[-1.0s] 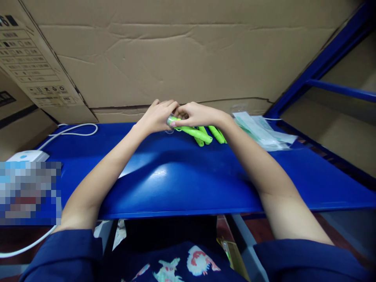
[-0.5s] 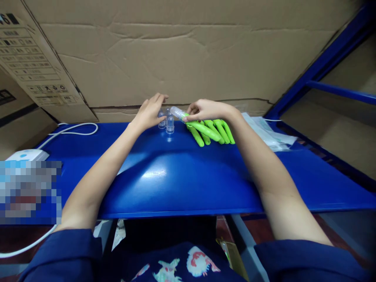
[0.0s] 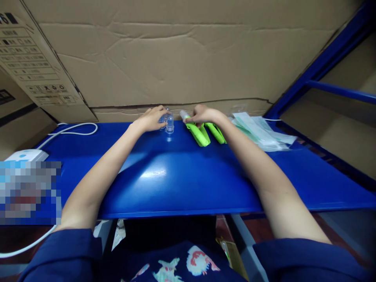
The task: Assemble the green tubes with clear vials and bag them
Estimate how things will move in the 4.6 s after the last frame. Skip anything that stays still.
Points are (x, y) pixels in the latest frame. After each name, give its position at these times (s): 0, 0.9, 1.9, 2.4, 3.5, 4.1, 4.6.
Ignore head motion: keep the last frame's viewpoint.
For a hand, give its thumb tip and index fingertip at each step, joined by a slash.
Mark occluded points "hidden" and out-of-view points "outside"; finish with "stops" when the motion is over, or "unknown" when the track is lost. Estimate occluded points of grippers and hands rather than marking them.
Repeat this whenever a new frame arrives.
green tube with clear cap: (195, 132) (188, 139) (186, 135) stops
green tube with ring: (203, 133) (203, 133) (203, 133) (203, 133) (196, 134) (195, 135) (194, 137)
right hand: (184, 123)/(193, 124) (182, 129)/(189, 131) (178, 135)/(186, 137) (181, 132)/(187, 135) (191, 123)/(195, 125) (191, 130)/(190, 122) (189, 132)/(188, 122)

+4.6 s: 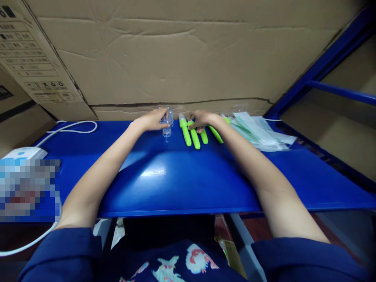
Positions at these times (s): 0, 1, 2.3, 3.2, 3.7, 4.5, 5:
green tube with ring: (194, 136) (192, 136) (190, 129) (186, 131) (186, 137) (185, 134) (185, 133)
clear plastic vial: (167, 128) (163, 130) (162, 129) (164, 128) (159, 106) stops
left hand: (168, 126)/(167, 119) (162, 136)/(168, 127) (163, 135)/(167, 128) (168, 134)/(168, 125) (167, 104)/(160, 102) (167, 105)/(163, 107) (167, 105)/(163, 107)
right hand: (189, 131)/(188, 121) (185, 132)/(187, 126) (188, 120)/(186, 114) (182, 121)/(181, 117) (177, 130)/(173, 125) (173, 126)/(167, 120) (174, 125)/(172, 106)

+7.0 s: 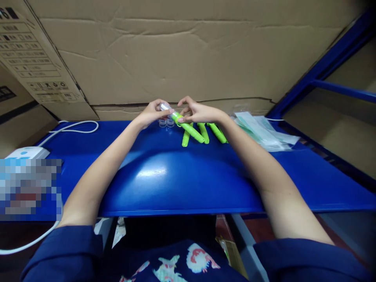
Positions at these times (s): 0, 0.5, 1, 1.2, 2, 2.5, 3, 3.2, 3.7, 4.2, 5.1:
green tube with ring: (188, 128) (191, 120) (189, 121) (190, 122) (184, 117) (182, 116) (182, 115) (182, 115) (183, 119) stops
clear plastic vial: (166, 108) (166, 115) (167, 117) (168, 118) (163, 117) (161, 115) (162, 116) (162, 116) (163, 117) stops
left hand: (173, 112)/(169, 107) (172, 117)/(165, 112) (179, 127)/(176, 115) (179, 126)/(175, 117) (172, 110)/(162, 119) (173, 121)/(163, 119) (175, 121)/(162, 121) (175, 118)/(160, 122) (174, 116)/(163, 123) (175, 124)/(163, 124) (174, 121)/(166, 124)
right hand: (178, 122)/(177, 109) (179, 119)/(181, 119) (176, 116)/(182, 122) (175, 117)/(182, 125) (180, 125)/(181, 115) (180, 117)/(184, 121) (180, 123)/(181, 115) (182, 124)/(183, 114) (182, 121)/(186, 123) stops

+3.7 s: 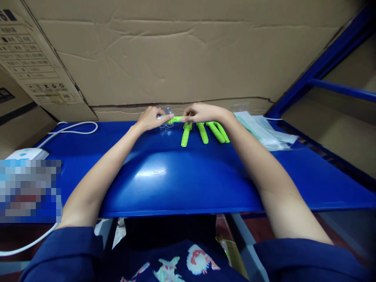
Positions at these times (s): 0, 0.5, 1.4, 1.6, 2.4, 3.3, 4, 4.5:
clear plastic vial: (162, 118) (162, 119) (163, 120) (165, 121) (168, 125) stops
left hand: (173, 116)/(162, 124) (174, 124)/(162, 124) (173, 121)/(165, 125) (172, 122)/(171, 118) (172, 132)/(171, 125) (175, 132)/(178, 123) (174, 131)/(173, 125) (174, 132)/(172, 128)
right hand: (181, 121)/(185, 123) (178, 120)/(184, 125) (183, 126)/(183, 122) (184, 126)/(181, 121) (173, 126)/(177, 129) (175, 126)/(177, 127) (178, 122)/(180, 128) (178, 130)/(181, 129)

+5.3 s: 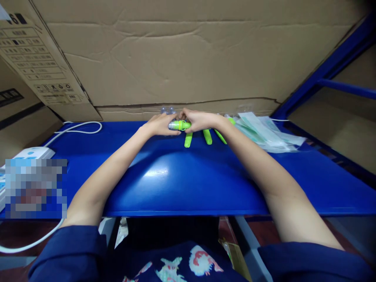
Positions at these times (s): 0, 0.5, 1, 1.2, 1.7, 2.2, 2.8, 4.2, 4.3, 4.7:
green tube with ring: (187, 125) (187, 125) (187, 123) (187, 123) (184, 118) stops
clear plastic vial: (172, 125) (172, 125) (171, 124) (171, 123) (165, 121) (164, 121) (167, 120) (165, 121) stops
left hand: (179, 134)/(179, 119) (182, 131)/(174, 127) (183, 130)/(174, 124) (181, 131)/(177, 119) (176, 126)/(172, 119) (176, 128)/(169, 119) (178, 124)/(171, 117) (173, 117)/(169, 124) (174, 120)/(168, 123) (176, 128)/(168, 122)
right hand: (187, 133)/(178, 120) (184, 134)/(185, 126) (182, 129)/(187, 130) (181, 126)/(179, 122) (185, 124)/(184, 119) (185, 120)/(185, 122) (181, 115)/(186, 120) (181, 115)/(191, 123) stops

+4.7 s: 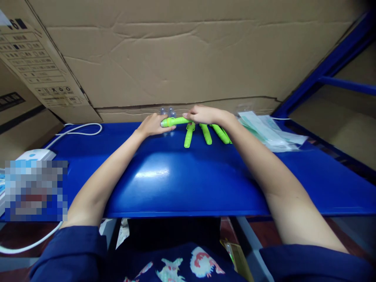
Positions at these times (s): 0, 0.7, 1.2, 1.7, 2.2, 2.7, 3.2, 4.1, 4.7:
green tube with ring: (181, 121) (185, 124) (181, 120) (184, 117) (203, 105) (219, 103) (223, 100) (201, 112) (192, 129)
clear plastic vial: (163, 123) (167, 127) (165, 123) (166, 121) (179, 114) (195, 119) (199, 116) (187, 120) (185, 117)
left hand: (175, 128)/(167, 123) (178, 131)/(172, 126) (175, 127)/(167, 120) (177, 127)/(169, 115) (169, 121)/(170, 117) (183, 137)/(187, 133) (189, 148)/(195, 140) (187, 146)/(188, 137) (184, 147)/(189, 137)
right hand: (179, 117)/(191, 125) (182, 121)/(194, 130) (180, 117)/(186, 119) (187, 119)/(186, 116) (207, 106)/(207, 101) (216, 102)/(222, 101) (219, 98)/(226, 95) (197, 118)/(196, 115) (189, 148)/(188, 138)

